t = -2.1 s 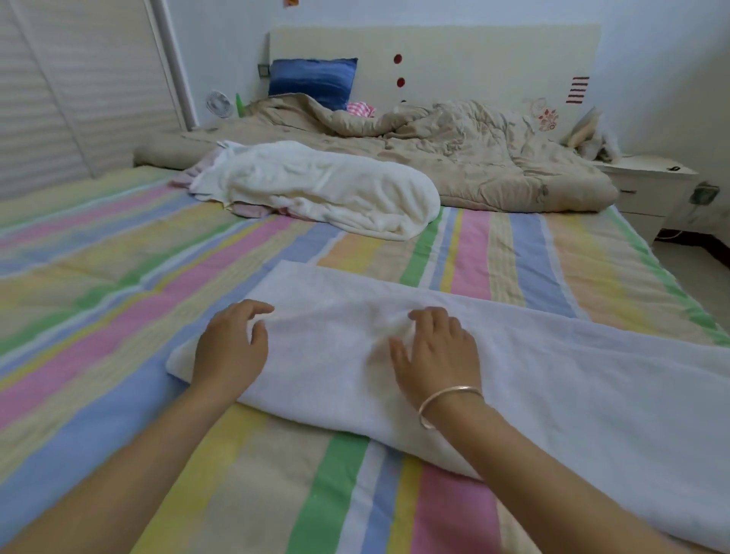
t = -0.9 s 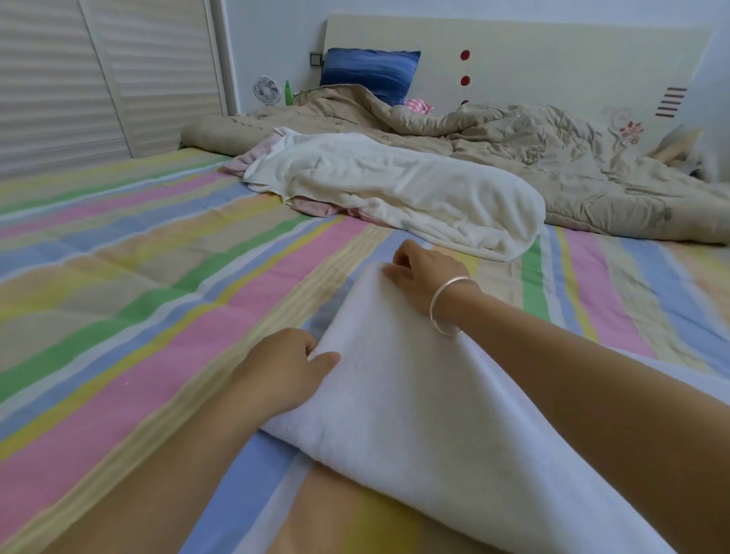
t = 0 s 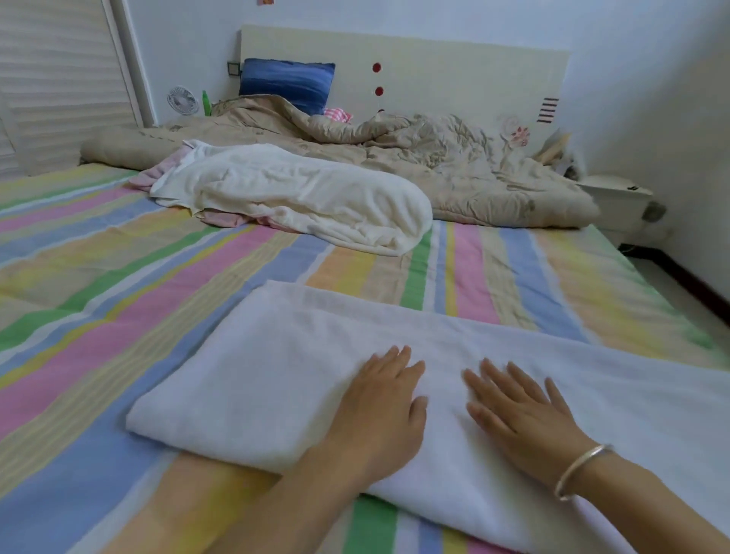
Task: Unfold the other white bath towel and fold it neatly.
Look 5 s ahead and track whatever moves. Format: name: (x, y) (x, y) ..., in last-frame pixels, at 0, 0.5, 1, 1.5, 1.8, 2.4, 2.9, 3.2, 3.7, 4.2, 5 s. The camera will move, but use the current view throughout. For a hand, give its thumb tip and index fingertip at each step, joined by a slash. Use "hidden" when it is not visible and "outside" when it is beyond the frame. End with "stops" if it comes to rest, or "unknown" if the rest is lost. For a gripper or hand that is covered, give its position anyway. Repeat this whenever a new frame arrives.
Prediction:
white bath towel: (451, 394) (451, 394) (461, 408) (392, 381) (378, 384) (390, 391) (389, 392) (385, 394) (371, 388) (358, 388) (399, 399)
left hand: (431, 380)/(428, 341) outside/(686, 435) (680, 448)/(655, 420) (451, 373)/(469, 394) (495, 381)/(467, 365) (512, 388)/(483, 394) (527, 382)/(463, 390) (484, 383)/(459, 364) (427, 378)/(454, 381) (429, 378)/(448, 380) (227, 442)/(207, 436)
right hand: (490, 410)/(462, 365) outside outside (498, 384)/(490, 383) (618, 384)/(601, 369) (600, 445)/(617, 389) (590, 448)/(608, 390) (569, 437)/(585, 391) (520, 436)/(541, 384) (493, 355)/(502, 330) (398, 434)/(409, 381)

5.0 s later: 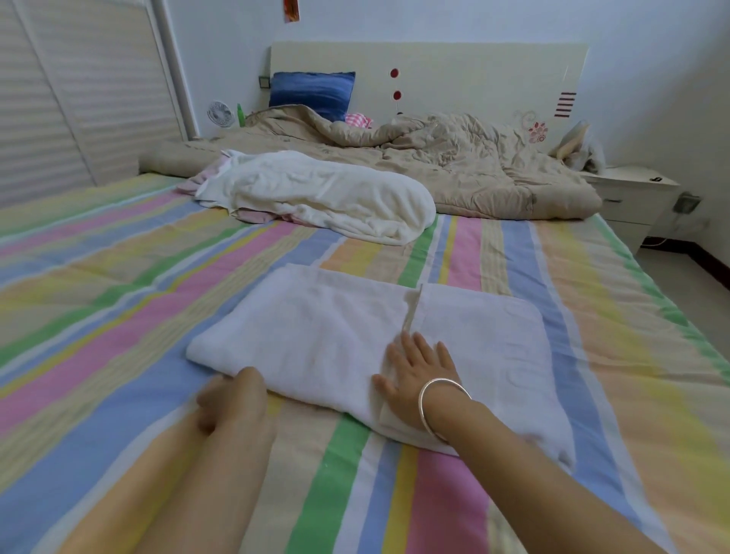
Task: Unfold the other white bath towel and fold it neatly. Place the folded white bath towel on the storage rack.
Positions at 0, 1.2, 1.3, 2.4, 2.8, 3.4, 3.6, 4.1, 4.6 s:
white bath towel: (382, 348) (483, 354) (483, 363) (538, 377) (544, 438) (510, 425) (504, 426) (417, 455) outside
left hand: (252, 371)/(239, 371) (572, 425)/(571, 384) (547, 350)/(542, 349) (457, 310)/(426, 256) (474, 395)/(452, 348) (403, 386)/(392, 344) (394, 385)/(347, 362) (337, 379)/(335, 402) outside
right hand: (377, 371)/(393, 337) (541, 327)/(522, 349) (529, 337)/(522, 349) (547, 422)/(534, 422) (529, 417)/(527, 478) (571, 400)/(607, 431) (569, 414)/(578, 438) (520, 454)/(502, 463) (10, 459)/(6, 478)

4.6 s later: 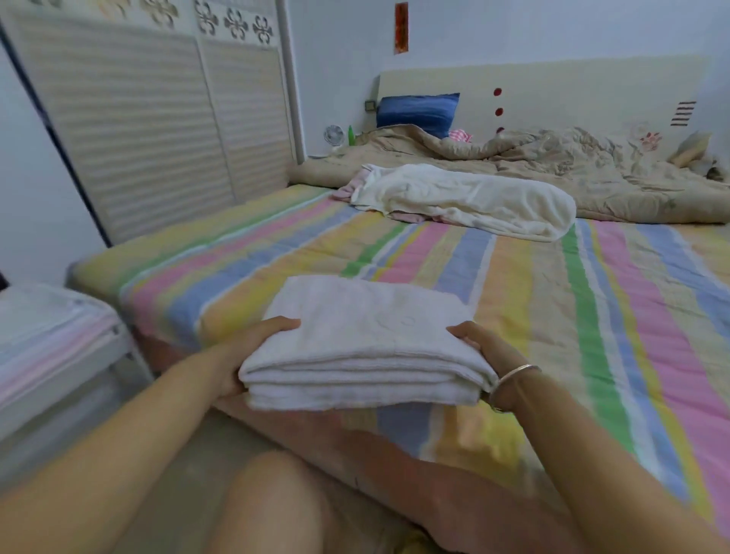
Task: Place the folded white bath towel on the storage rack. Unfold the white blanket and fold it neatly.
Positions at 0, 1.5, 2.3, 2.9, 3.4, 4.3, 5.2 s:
white bath towel: (367, 337) outside outside outside hidden hidden hidden
cream-white blanket: (462, 199) (462, 199) (462, 199) (462, 199) (462, 199) (457, 201) (435, 224)
left hand: (305, 318)/(310, 339) outside outside (298, 239)/(307, 229) (415, 267)/(423, 261) (448, 245)/(450, 241) (419, 271)/(419, 273)
right hand: (444, 332)/(439, 343) (41, 295)/(68, 295) outside/(6, 278) (370, 263)/(369, 244) (476, 281)/(484, 262) (502, 239)/(508, 230) (469, 271)/(483, 300)

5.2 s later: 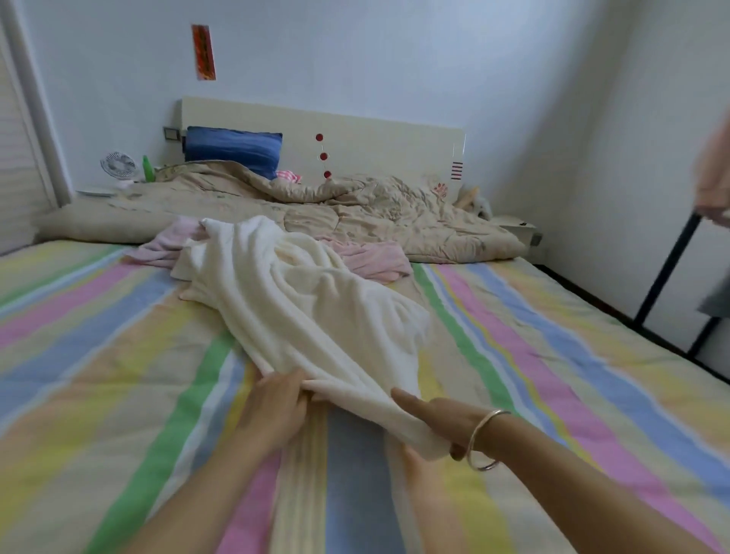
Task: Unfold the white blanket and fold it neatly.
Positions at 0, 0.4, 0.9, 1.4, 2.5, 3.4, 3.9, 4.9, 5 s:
cream-white blanket: (314, 314) (251, 407) (178, 495) (221, 451) (257, 445) (340, 467) (299, 422) (230, 456) (239, 454)
left hand: (301, 390)/(302, 390) outside/(237, 504) outside (327, 420)/(293, 368) (312, 420)/(308, 387) (319, 390)/(324, 334) (305, 384)/(301, 357) (426, 483)/(409, 381) (399, 489)/(399, 401)
right hand: (391, 396)/(416, 433) (428, 478)/(420, 457) outside (412, 452)/(399, 448) (468, 342)/(457, 332) (485, 371)/(466, 367) (364, 394)/(369, 367) (455, 346)/(450, 342) (477, 356)/(484, 354)

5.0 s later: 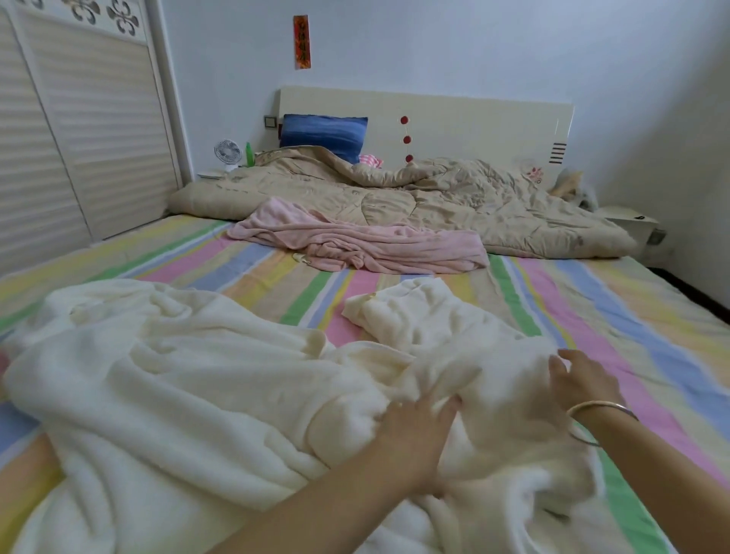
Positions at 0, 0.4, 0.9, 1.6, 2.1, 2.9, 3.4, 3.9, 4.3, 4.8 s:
cream-white blanket: (297, 411) (234, 397) (240, 388) (497, 451) (433, 460) (630, 493) outside outside (699, 536) (587, 493)
left hand: (442, 478)/(453, 392) (223, 335)/(235, 309) (401, 462)/(384, 373) (602, 522)/(574, 502) outside outside outside outside outside (625, 434)/(599, 406)
right hand: (549, 360)/(559, 360) (518, 385)/(511, 388) (446, 346)/(441, 351) outside outside outside outside outside outside outside

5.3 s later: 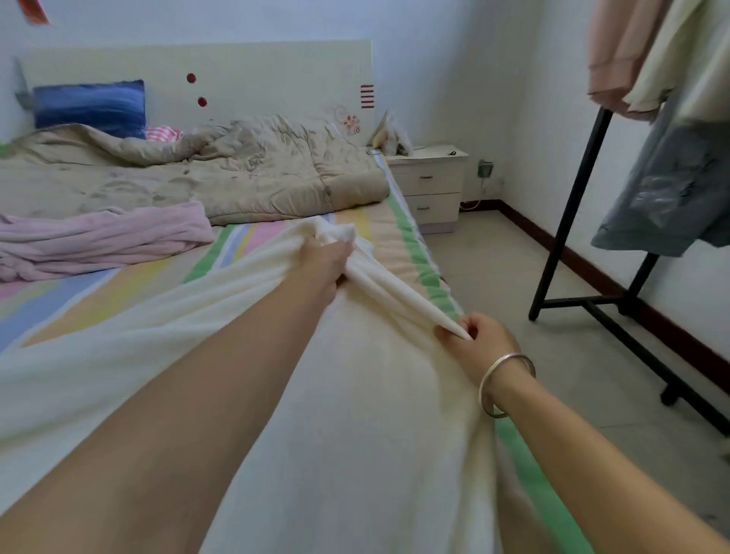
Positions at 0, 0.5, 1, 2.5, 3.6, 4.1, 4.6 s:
cream-white blanket: (217, 400) (224, 416) (111, 544) outside (213, 429) (181, 398) (53, 497)
left hand: (354, 238)/(335, 241) (344, 361)/(352, 353) outside outside (320, 336)/(333, 337) (220, 291)/(234, 287) (211, 402)/(209, 383)
right hand: (440, 327)/(463, 341) (472, 374)/(482, 382) (518, 536)/(513, 547) outside (408, 307)/(421, 297) (315, 325)/(297, 322) (320, 387)/(345, 401)

